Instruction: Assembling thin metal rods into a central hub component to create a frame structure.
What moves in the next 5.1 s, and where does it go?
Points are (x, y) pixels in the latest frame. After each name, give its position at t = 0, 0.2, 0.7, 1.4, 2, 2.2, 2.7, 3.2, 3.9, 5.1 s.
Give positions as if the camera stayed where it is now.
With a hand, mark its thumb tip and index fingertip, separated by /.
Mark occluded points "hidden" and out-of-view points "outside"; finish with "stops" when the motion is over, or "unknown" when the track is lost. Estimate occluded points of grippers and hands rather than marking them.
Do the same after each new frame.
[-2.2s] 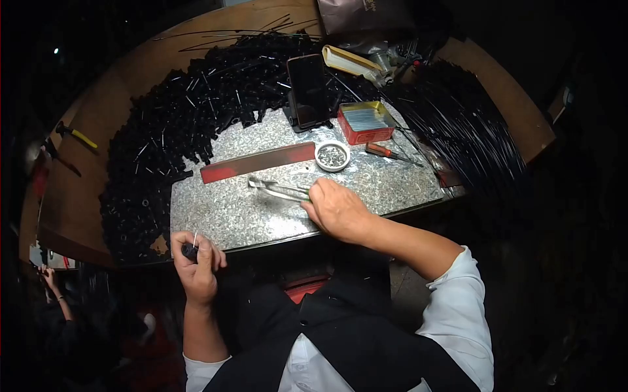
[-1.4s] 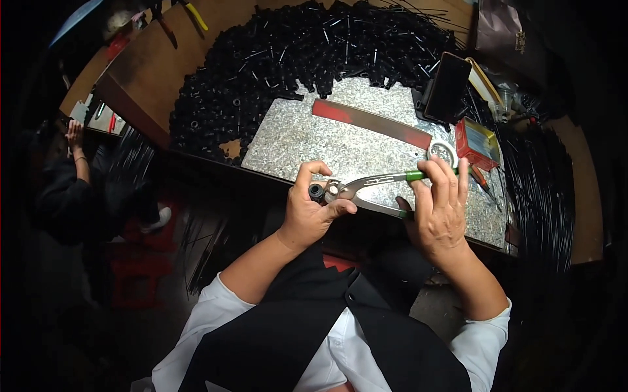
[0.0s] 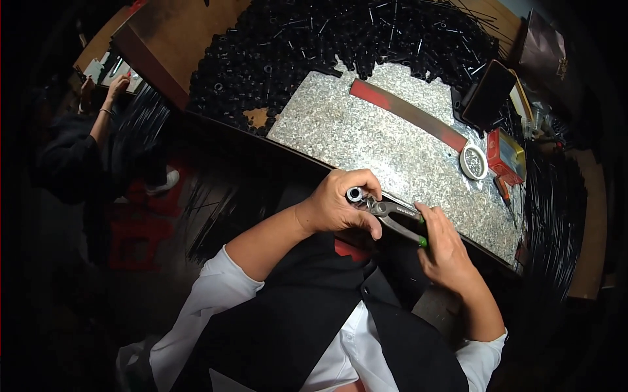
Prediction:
green-handled pincers: (397, 218) (391, 220) (394, 216) (452, 138) (484, 128) (484, 152) (433, 196) (393, 226) (393, 226) (400, 246)
black hub with attached ribs: (354, 194) (352, 194) (352, 194) (347, 204) (352, 198) (369, 207) (371, 211) (364, 212) stops
left hand: (380, 241)/(374, 201) (379, 240)/(372, 200) (387, 231)/(374, 189) (376, 263)/(369, 180) (386, 251)/(370, 173) (401, 254)/(400, 179) (400, 255)/(391, 172) (396, 257)/(392, 180) (395, 240)/(397, 175) (399, 247)/(385, 169)
right hand: (426, 249)/(421, 205) (422, 253)/(406, 215) (410, 230)/(418, 221) (473, 159)/(477, 155) (472, 152)/(472, 159) (445, 171)/(440, 178) (394, 209)/(392, 209) (382, 228)/(387, 209) (387, 225)/(389, 208) (371, 222)/(382, 206)

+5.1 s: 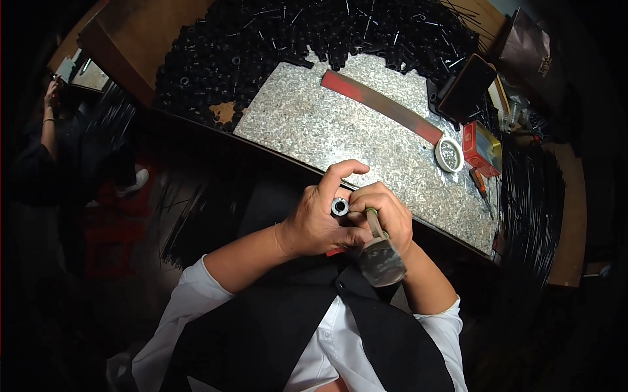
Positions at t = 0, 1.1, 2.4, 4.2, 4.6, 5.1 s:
green-handled pincers: (378, 245) (358, 201) (361, 208) (431, 188) stops
black hub with attached ribs: (339, 207) (274, 171) (304, 186) hidden hidden hidden
left hand: (376, 246)/(359, 165) (322, 205)/(297, 138) (352, 223)/(327, 157) (82, 68)/(116, 88) (230, 176)/(217, 167) (242, 168)/(229, 159)
right hand: (346, 221)/(357, 204) (390, 232)/(378, 186) (403, 225)/(386, 190) (516, 230)/(528, 215) (535, 242)/(547, 232) (548, 244)/(553, 245)

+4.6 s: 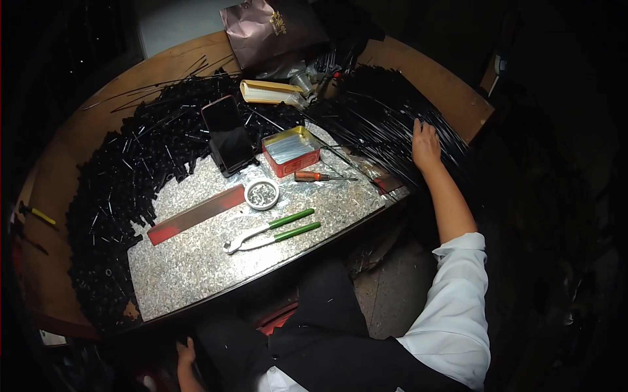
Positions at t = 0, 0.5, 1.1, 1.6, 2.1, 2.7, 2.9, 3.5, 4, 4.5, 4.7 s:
bundle of thin black metal rods: hidden hidden (431, 114) (424, 88) (411, 63) (247, 58) (174, 92) (120, 240) (123, 216) (200, 264) (196, 255)
left hand: (189, 337)/(177, 338) (186, 327)/(175, 327) (194, 327)/(179, 326) (200, 330)/(184, 326) (205, 333)/(189, 326) (207, 281)/(187, 262) (171, 264)/(144, 241) (106, 220)/(93, 215) (115, 183)/(118, 177) (204, 298)/(201, 259) (240, 307)/(218, 263)
right hand: (420, 138)/(419, 119) (433, 123)/(438, 118) (435, 118)/(441, 114) (432, 99)/(439, 96) (425, 80)/(431, 81) (266, 80)/(285, 82) (205, 121)/(223, 116) (214, 261)/(201, 238) (225, 288)/(226, 280) (263, 297)/(268, 298) (262, 295)/(261, 288)

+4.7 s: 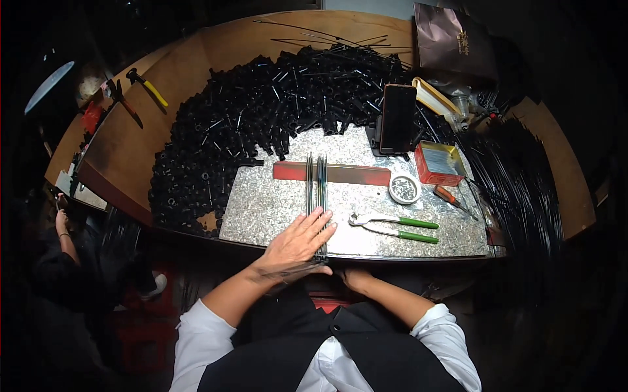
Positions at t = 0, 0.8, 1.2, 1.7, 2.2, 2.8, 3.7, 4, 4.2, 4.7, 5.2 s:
left hand: (327, 274)/(333, 226) (319, 263)/(322, 214) (318, 262)/(330, 220) (330, 262)/(333, 220) (328, 267)/(331, 216) (325, 266)/(326, 215) stops
right hand: (336, 272)/(338, 265) (435, 160)/(435, 160) (439, 160)/(436, 161) (446, 169)/(445, 165) (422, 152)/(411, 142) (353, 162)/(347, 157) (355, 153)/(353, 151) (351, 156)/(348, 154) (351, 155)/(347, 153) (351, 162)/(344, 157) (350, 159)/(338, 154)

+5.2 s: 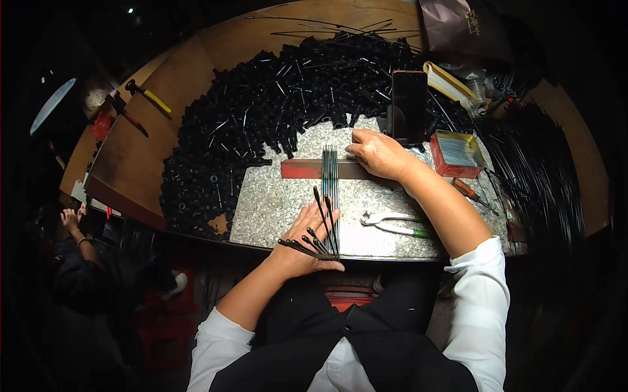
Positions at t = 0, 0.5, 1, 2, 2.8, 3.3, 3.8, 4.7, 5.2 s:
right hand: (362, 153)/(349, 149) (377, 141)/(369, 134) (467, 154)/(467, 149) (392, 150)/(375, 141) (365, 153)/(362, 150) (369, 153)/(355, 147) (357, 150)/(358, 149) (359, 151)/(356, 149) (354, 149)/(352, 147)

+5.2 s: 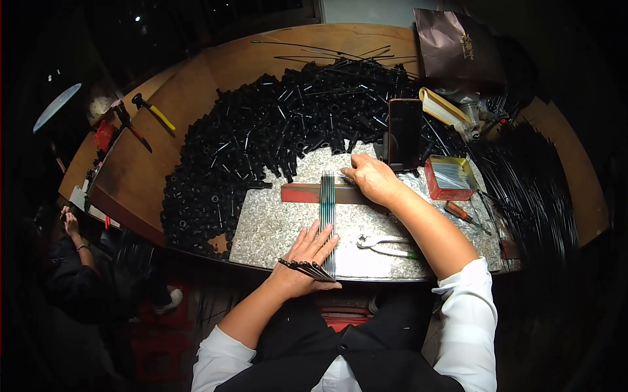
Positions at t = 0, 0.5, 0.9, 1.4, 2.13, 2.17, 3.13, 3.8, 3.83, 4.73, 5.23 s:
bundle of thin black metal rods: hidden (331, 222) (334, 223) (316, 231) (310, 257) (310, 258) (313, 256) (315, 257) (315, 258) (294, 251) (308, 235)
right hand: (351, 174)/(349, 172) (350, 176)/(340, 167) (462, 171)/(458, 164) (465, 164)/(467, 163) (391, 263)/(366, 255) (390, 263)/(365, 255) (392, 265)/(361, 252) (394, 269)/(380, 263) (394, 268)/(381, 263) (336, 285)/(320, 276) (333, 260)/(322, 251)

